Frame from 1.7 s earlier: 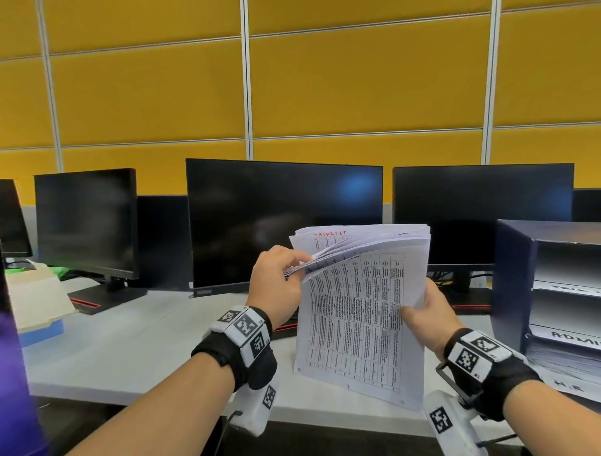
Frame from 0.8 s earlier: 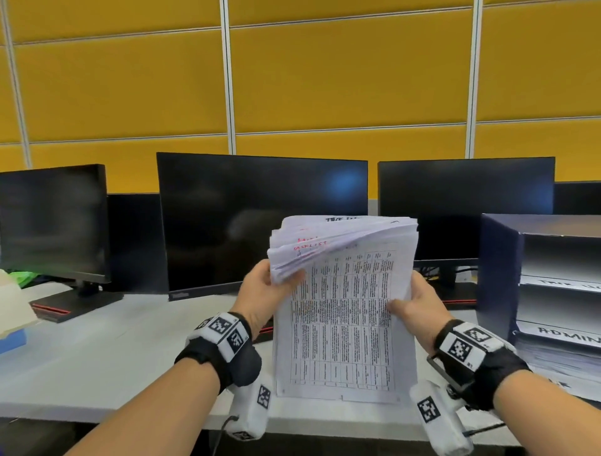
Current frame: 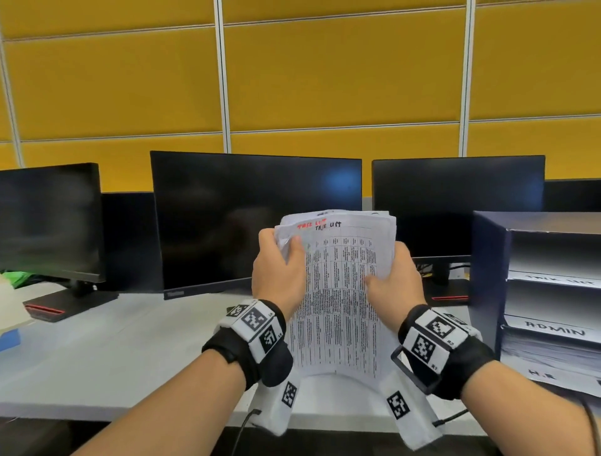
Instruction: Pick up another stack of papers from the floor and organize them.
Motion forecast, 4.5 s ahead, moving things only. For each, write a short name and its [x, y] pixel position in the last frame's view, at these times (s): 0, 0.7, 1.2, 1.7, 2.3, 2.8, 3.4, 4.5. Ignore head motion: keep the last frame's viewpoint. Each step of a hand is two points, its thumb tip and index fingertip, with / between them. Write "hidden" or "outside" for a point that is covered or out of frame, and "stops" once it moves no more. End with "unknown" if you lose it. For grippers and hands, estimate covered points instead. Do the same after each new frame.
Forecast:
paper stack marked TASK LIST: [336, 297] [334, 300] [332, 301] [353, 315] outside outside outside outside
left hand: [294, 230]/[287, 234] [289, 239]/[284, 242] [283, 262]/[281, 265] [296, 277]/[295, 275] [492, 351]/[452, 329] [589, 402]/[547, 346] [586, 364]/[560, 307] [556, 283]/[540, 295]
right hand: [368, 274]/[375, 247] [377, 265]/[382, 245] [371, 295]/[379, 272] [420, 309]/[422, 288] outside outside outside outside

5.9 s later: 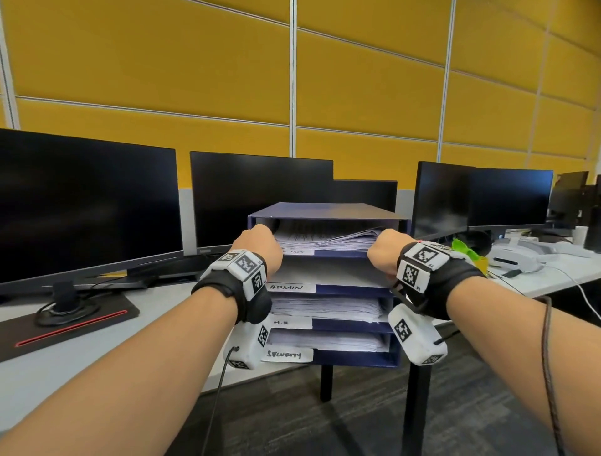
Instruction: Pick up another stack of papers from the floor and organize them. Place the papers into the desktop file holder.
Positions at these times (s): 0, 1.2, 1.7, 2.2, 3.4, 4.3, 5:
left hand: [265, 254]/[270, 248] [267, 250]/[268, 238] [249, 269]/[266, 250] [217, 380]/[239, 382] outside outside outside
right hand: [374, 252]/[373, 259] [382, 262]/[376, 268] [397, 270]/[384, 244] [374, 400]/[359, 395] outside outside outside

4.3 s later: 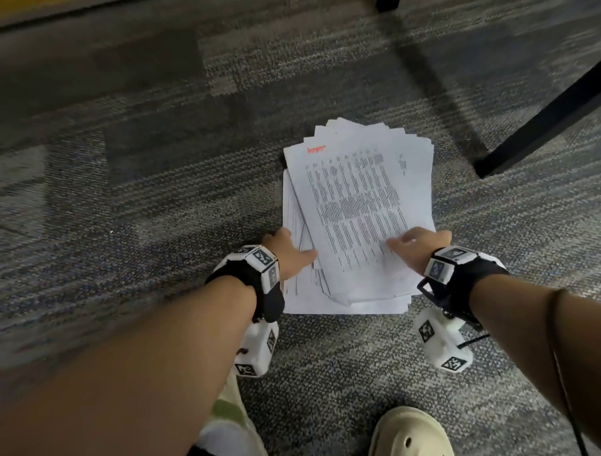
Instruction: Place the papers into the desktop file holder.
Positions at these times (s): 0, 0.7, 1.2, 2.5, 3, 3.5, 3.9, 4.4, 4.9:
paper stack marked ADMIN: [357, 212] [351, 217] [357, 234] hidden hidden hidden hidden hidden hidden
left hand: [317, 253]/[285, 234] [302, 229]/[293, 230] [283, 216]/[280, 203] unknown
right hand: [386, 239]/[401, 244] [368, 269]/[400, 250] [377, 232]/[388, 261] unknown

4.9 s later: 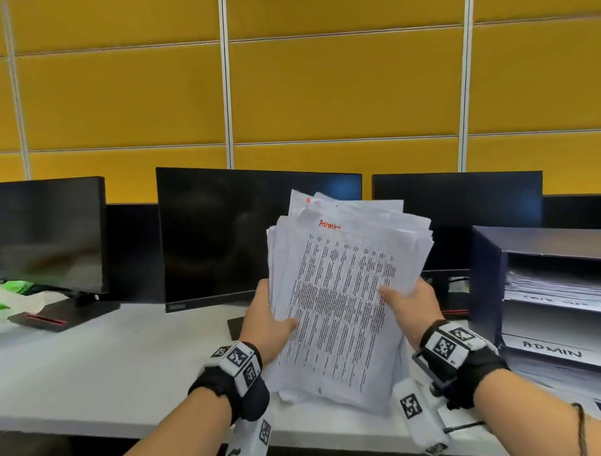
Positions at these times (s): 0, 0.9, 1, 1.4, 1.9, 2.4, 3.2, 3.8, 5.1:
paper stack marked ADMIN: [341, 301] [341, 311] [341, 311] [344, 310] [344, 313] [339, 314] [337, 311] [336, 312] [330, 308]
left hand: [296, 318]/[286, 288] [319, 264]/[288, 247] [313, 262]/[283, 246] [311, 264]/[287, 255] [306, 263]/[284, 259] [300, 265]/[264, 242] [269, 251]/[271, 252] [270, 276]/[272, 275] [197, 254]/[200, 261]
right hand: [381, 287]/[386, 273] [376, 267]/[391, 236] [378, 266]/[393, 236] [373, 283]/[381, 255] [378, 284]/[381, 262] [377, 289]/[378, 272] [371, 291]/[374, 273] [375, 290]/[375, 276] [410, 290]/[409, 276]

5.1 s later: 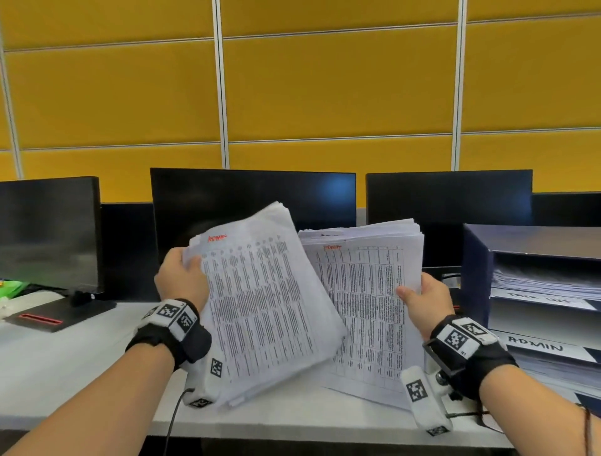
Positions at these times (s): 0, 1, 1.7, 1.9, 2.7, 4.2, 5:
paper stack marked ADMIN: [324, 307] [347, 313] [348, 317] [350, 317] [346, 316] [354, 311] [353, 287]
left hand: [192, 255]/[196, 261] [285, 249]/[293, 251] [292, 242]/[290, 232] [286, 239]/[289, 240] [203, 249]/[202, 257] [242, 253]/[241, 256] [315, 260]/[308, 254]
right hand: [402, 288]/[401, 274] [385, 287]/[391, 277] [389, 290]/[393, 275] [392, 291]/[394, 276] [401, 293]/[404, 279] [409, 286]/[412, 271] [393, 272]/[402, 257]

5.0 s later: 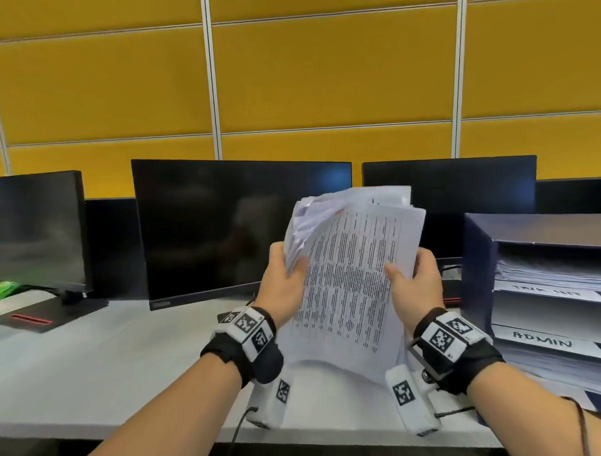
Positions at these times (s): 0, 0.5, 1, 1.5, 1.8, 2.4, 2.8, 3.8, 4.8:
paper stack marked ADMIN: [347, 282] [342, 297] [333, 298] [334, 292] [331, 300] [332, 300] [335, 305] [325, 301] [318, 327]
left hand: [306, 254]/[299, 248] [306, 260]/[296, 249] [298, 260]/[298, 266] [291, 256]/[297, 259] [290, 257]/[297, 261] [281, 264]/[303, 274] [289, 268]/[289, 266] [288, 261]/[289, 246] [274, 309]/[258, 287]
right hand: [390, 265]/[399, 249] [375, 281]/[379, 250] [364, 294]/[371, 268] [368, 284]/[372, 263] [368, 292]/[382, 265] [362, 291]/[377, 274] [374, 279]/[380, 264] [328, 251]/[323, 236] [367, 312]/[382, 289]

